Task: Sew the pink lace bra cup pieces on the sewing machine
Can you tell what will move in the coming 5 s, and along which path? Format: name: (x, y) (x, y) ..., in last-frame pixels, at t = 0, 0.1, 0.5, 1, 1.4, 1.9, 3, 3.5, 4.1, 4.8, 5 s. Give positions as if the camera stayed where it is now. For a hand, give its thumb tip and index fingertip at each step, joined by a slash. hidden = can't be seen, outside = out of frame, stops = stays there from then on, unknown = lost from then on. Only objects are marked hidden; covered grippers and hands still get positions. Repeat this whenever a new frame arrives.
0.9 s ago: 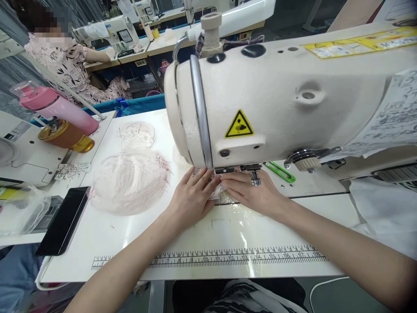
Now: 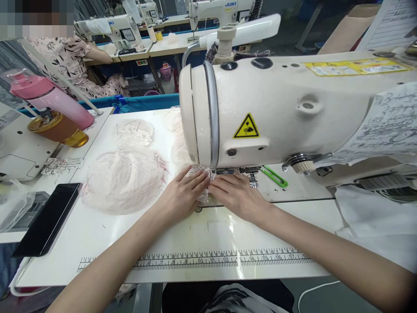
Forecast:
pink lace bra cup piece: (205, 184) (204, 184) (208, 185) (209, 186) (210, 184) (208, 180) (200, 183) (206, 191) (204, 194) (207, 191) (208, 190)
left hand: (198, 193)/(211, 179) (198, 193)/(211, 178) (202, 193)/(211, 177) (207, 194)/(210, 176) (210, 195)/(212, 177) (208, 191)/(215, 179) (205, 196)/(201, 202) (208, 203)/(214, 180) (200, 199)/(213, 181) (209, 199)/(215, 177) (209, 198)/(215, 177)
right hand: (220, 187)/(213, 189) (220, 187)/(213, 190) (223, 186)/(214, 191) (224, 183)/(218, 185) (224, 181)/(219, 181) (227, 179)/(220, 178) (213, 199)/(213, 202) (217, 200)/(212, 205) (211, 200)/(212, 207) (219, 195)/(215, 202) (222, 192)/(217, 199)

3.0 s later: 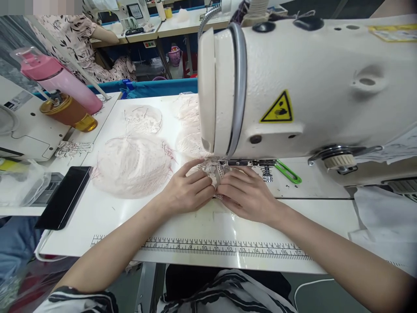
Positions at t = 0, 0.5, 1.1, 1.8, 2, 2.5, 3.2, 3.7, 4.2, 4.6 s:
pink lace bra cup piece: (208, 174) (213, 182) (212, 185) (214, 182) (215, 182) (215, 178) (215, 174) (214, 171) (211, 166) (207, 162)
left hand: (213, 187)/(208, 193) (215, 194)/(222, 172) (206, 190)/(221, 173) (216, 190)/(223, 169) (216, 189)/(223, 169) (219, 190)/(225, 169) (214, 182)/(218, 178) (209, 177)/(214, 176) (211, 177)/(217, 169) (213, 178)/(220, 168)
right hand: (221, 191)/(220, 194) (224, 192)/(220, 197) (218, 192)/(219, 198) (227, 187)/(222, 194) (230, 184)/(224, 191) (235, 177)/(229, 182) (228, 182)/(222, 187) (227, 178)/(222, 183) (230, 176)/(223, 176) (236, 172)/(222, 173)

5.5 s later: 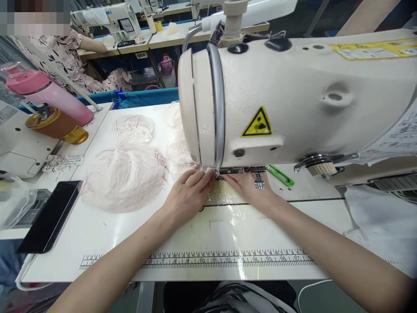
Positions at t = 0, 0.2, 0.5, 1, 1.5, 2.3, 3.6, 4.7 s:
pink lace bra cup piece: (193, 169) (190, 165) (185, 164) (183, 162) (182, 158) (186, 156) (183, 160) (183, 160)
pink lace bra cup piece: (124, 178) (124, 178) (124, 178) (124, 178) (124, 178) (124, 178) (206, 217) (213, 213)
left hand: (207, 186)/(216, 177) (206, 185)/(213, 174) (207, 186)/(216, 175) (207, 185)/(214, 174) (207, 186)/(212, 171) (199, 177)/(198, 169) (194, 182)/(192, 185) (216, 198)/(220, 178)
right hand: (227, 175)/(220, 168) (222, 179)/(218, 173) (224, 184)/(219, 176) (222, 185)/(218, 176) (221, 184)/(219, 175) (228, 181)/(221, 178) (231, 169)/(236, 180) (226, 181)/(215, 177)

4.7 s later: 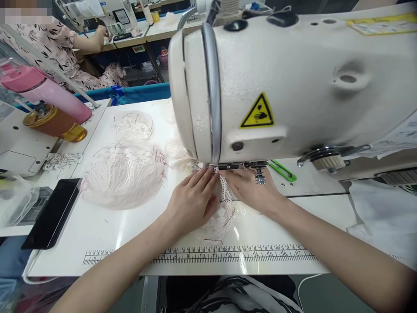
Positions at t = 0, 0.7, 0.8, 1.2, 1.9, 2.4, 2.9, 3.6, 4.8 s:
pink lace bra cup piece: (214, 209) (208, 197) (207, 197) (210, 186) (210, 188) (210, 185) (208, 183) (208, 182) (209, 177)
left hand: (216, 194)/(220, 174) (228, 257)/(222, 227) (212, 243)/(215, 230) (216, 200)/(217, 204) (210, 198)/(219, 198) (218, 199)/(222, 195) (212, 199)/(217, 196) (202, 191)/(212, 185) (210, 188)/(221, 176)
right hand: (226, 177)/(216, 173) (242, 185)/(233, 198) (242, 191)/(235, 202) (234, 198)/(236, 204) (228, 195)/(225, 198) (229, 190)/(225, 194) (224, 193)/(219, 195) (221, 187)/(214, 193) (228, 178)/(217, 183)

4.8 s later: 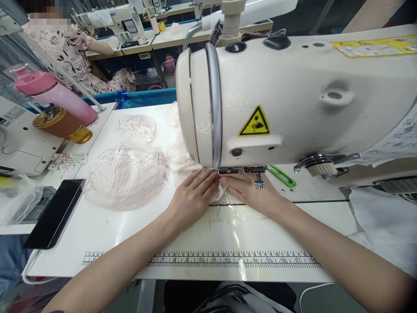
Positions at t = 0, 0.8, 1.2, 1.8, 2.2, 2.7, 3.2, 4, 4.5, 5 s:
pink lace bra cup piece: (210, 181) (209, 180) (208, 182) (210, 181) (210, 181) (210, 181) (206, 178) (198, 172) (193, 170) (191, 168)
left hand: (210, 191)/(221, 180) (202, 191)/(213, 179) (203, 194)/(213, 177) (212, 191)/(213, 175) (215, 191)/(214, 175) (210, 192)/(220, 180) (203, 189)/(214, 179) (203, 187)/(211, 175) (206, 187)/(211, 175) (213, 187)/(215, 174)
right hand: (228, 182)/(217, 186) (222, 188)/(213, 191) (222, 189)/(216, 193) (226, 184)/(221, 186) (234, 180)/(225, 183) (233, 178)/(222, 181) (225, 185)/(214, 186) (222, 185)/(214, 188) (229, 179)/(221, 184) (227, 177)/(218, 180)

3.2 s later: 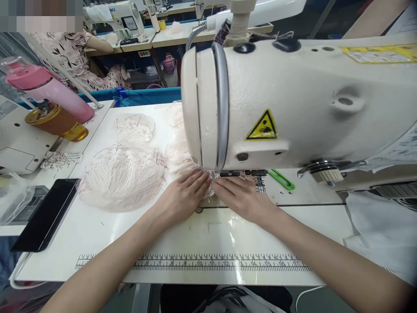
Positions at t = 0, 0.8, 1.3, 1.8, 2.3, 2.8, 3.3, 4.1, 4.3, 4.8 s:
pink lace bra cup piece: (206, 180) (197, 173) (193, 172) (190, 169) (189, 168) (188, 166) (186, 162) (192, 153) stops
pink lace bra cup piece: (123, 177) (123, 177) (123, 177) (123, 177) (123, 177) (123, 177) (123, 177) (123, 177) (127, 178) (125, 166)
left hand: (202, 191)/(214, 181) (203, 188)/(211, 177) (205, 188)/(210, 176) (212, 189)/(215, 176) (211, 191)/(215, 177) (210, 187)/(211, 175) (211, 186)/(212, 173) (182, 150)/(195, 137) (144, 170)/(137, 147) (83, 164)/(99, 169)
right hand: (224, 187)/(213, 188) (222, 187)/(213, 190) (229, 182)/(220, 186) (226, 179)/(217, 181) (221, 191)/(218, 183) (216, 192)/(214, 178) (217, 187)/(214, 176) (231, 174)/(233, 171) unknown

